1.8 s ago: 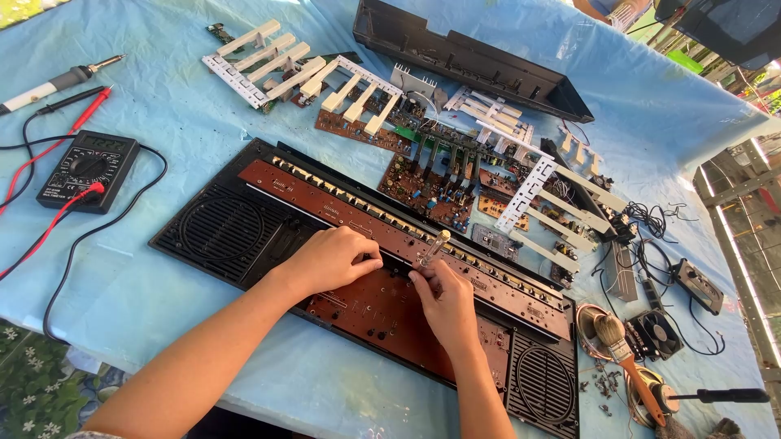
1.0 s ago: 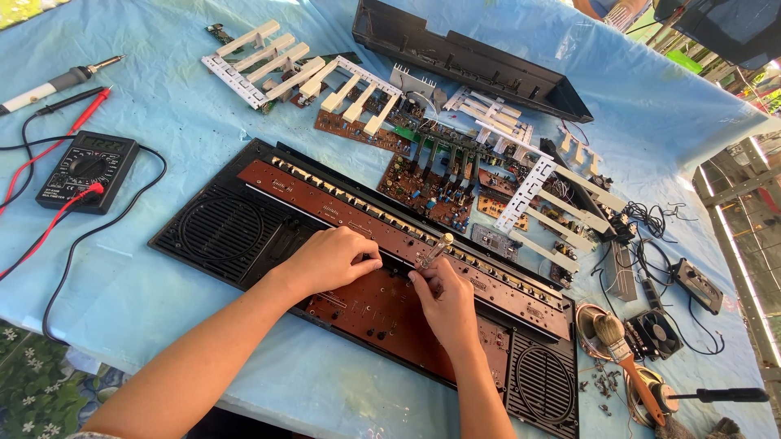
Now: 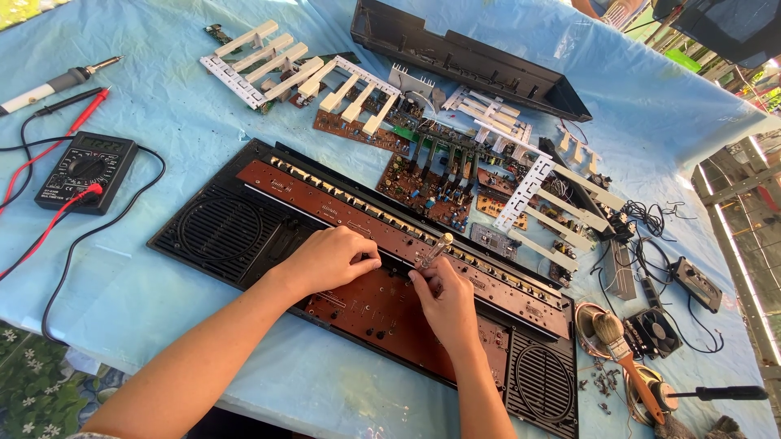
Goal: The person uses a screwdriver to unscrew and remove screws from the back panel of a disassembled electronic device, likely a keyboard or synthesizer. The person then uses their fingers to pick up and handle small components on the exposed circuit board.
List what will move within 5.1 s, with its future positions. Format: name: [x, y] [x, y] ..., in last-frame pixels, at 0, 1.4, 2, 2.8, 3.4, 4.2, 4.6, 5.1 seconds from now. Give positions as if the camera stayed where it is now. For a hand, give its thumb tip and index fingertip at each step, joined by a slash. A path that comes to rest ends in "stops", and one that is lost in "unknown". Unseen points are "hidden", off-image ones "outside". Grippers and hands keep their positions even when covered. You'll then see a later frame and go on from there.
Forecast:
clear-handled tester screwdriver with brass cap: [430, 257] [430, 262] [429, 264] [429, 265] [431, 267] [444, 272] stops
right hand: [413, 274]/[422, 280] [415, 279]/[419, 275] [415, 277]/[418, 273] [415, 279]/[418, 274] [416, 280]/[413, 275] [447, 256]/[442, 258] [440, 257]/[440, 264] [440, 259]/[440, 268]

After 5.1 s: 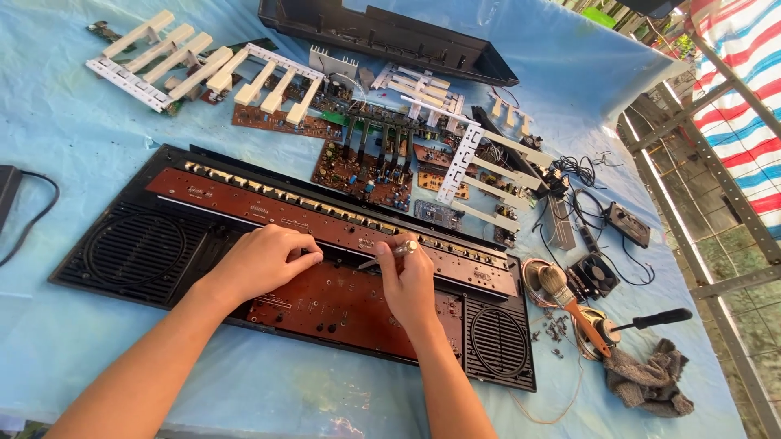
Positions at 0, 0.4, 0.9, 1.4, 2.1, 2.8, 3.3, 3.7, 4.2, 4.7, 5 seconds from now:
clear-handled tester screwdriver with brass cap: [384, 256] [385, 256] [380, 257] [387, 258] [383, 260] [372, 261] stops
right hand: [381, 244]/[384, 253] [384, 242]/[384, 253] [380, 243]/[380, 253] [376, 246]/[383, 251] [379, 249]/[393, 231] stops

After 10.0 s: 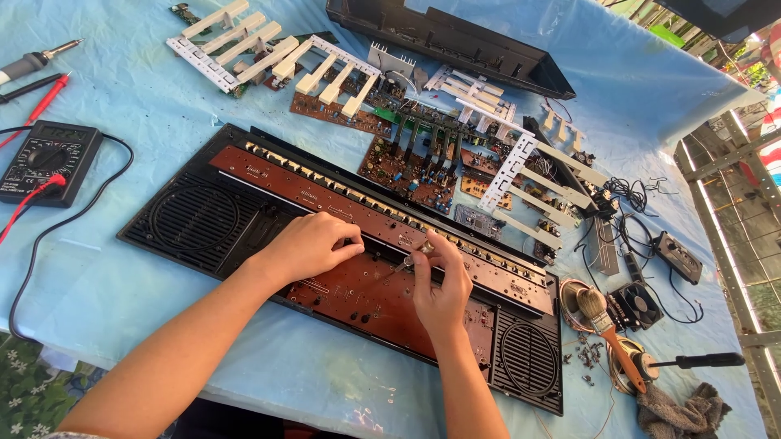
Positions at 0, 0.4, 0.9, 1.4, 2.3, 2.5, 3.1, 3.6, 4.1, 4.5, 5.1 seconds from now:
clear-handled tester screwdriver with brass cap: [408, 261] [409, 262] [411, 259] [407, 261] [408, 261] [405, 266] [403, 266] [397, 274] [393, 271] [409, 263] [414, 260]
right hand: [418, 252]/[430, 233] [420, 250]/[428, 231] [427, 252]/[426, 236] [423, 259]/[425, 237] [413, 262]/[410, 250] [403, 263]/[413, 266] [409, 265]/[405, 252] [389, 272]/[403, 273] [391, 271]/[396, 262] [424, 267]/[433, 242] [417, 259]/[434, 235]

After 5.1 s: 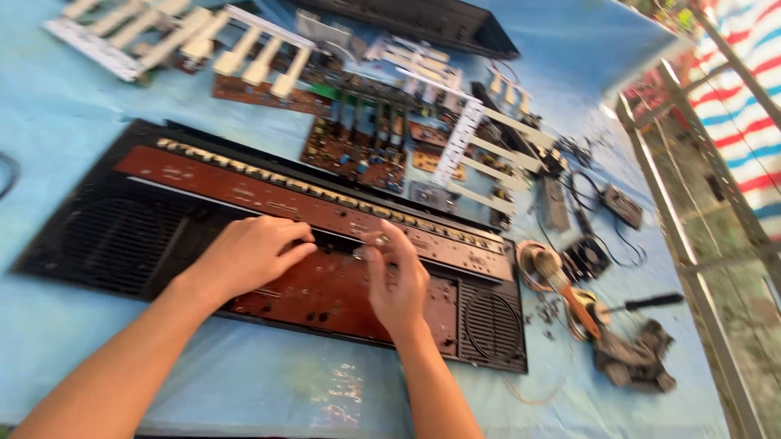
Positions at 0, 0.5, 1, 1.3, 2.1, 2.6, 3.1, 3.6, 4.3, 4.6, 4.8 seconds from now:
clear-handled tester screwdriver with brass cap: [365, 250] [395, 245] [374, 246] [371, 247] [358, 249] [359, 249] [362, 248] [360, 249] [355, 259] [359, 251] [362, 252]
right hand: [369, 248]/[383, 222] [404, 245]/[422, 223] [389, 240]/[408, 222] [378, 240]/[402, 221] [365, 240]/[376, 222] [357, 242]/[367, 237] [373, 239]/[371, 238] [371, 247]/[356, 235] [346, 256]/[366, 265] [368, 249]/[355, 238] [361, 252]/[365, 253]

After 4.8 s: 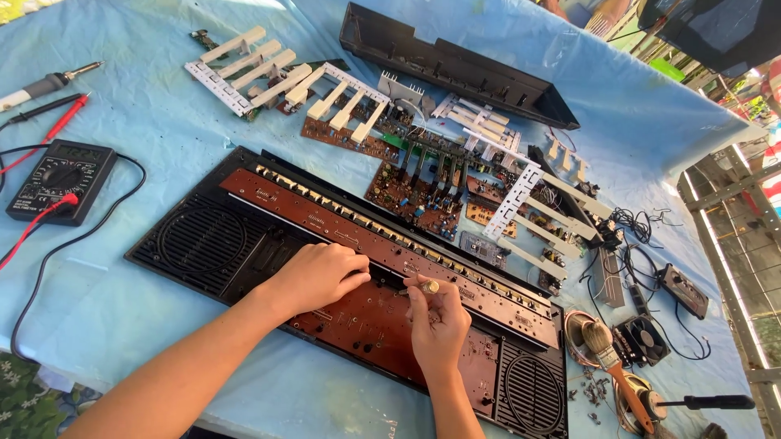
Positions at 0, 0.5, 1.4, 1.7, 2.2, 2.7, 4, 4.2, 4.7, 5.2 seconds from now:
right hand: [416, 290]/[420, 292] [409, 295]/[412, 290] [407, 295]/[409, 292] [407, 295]/[409, 292] [410, 291]/[410, 283] [409, 292]/[416, 290] [423, 289]/[421, 274] [407, 291]/[421, 293] stops

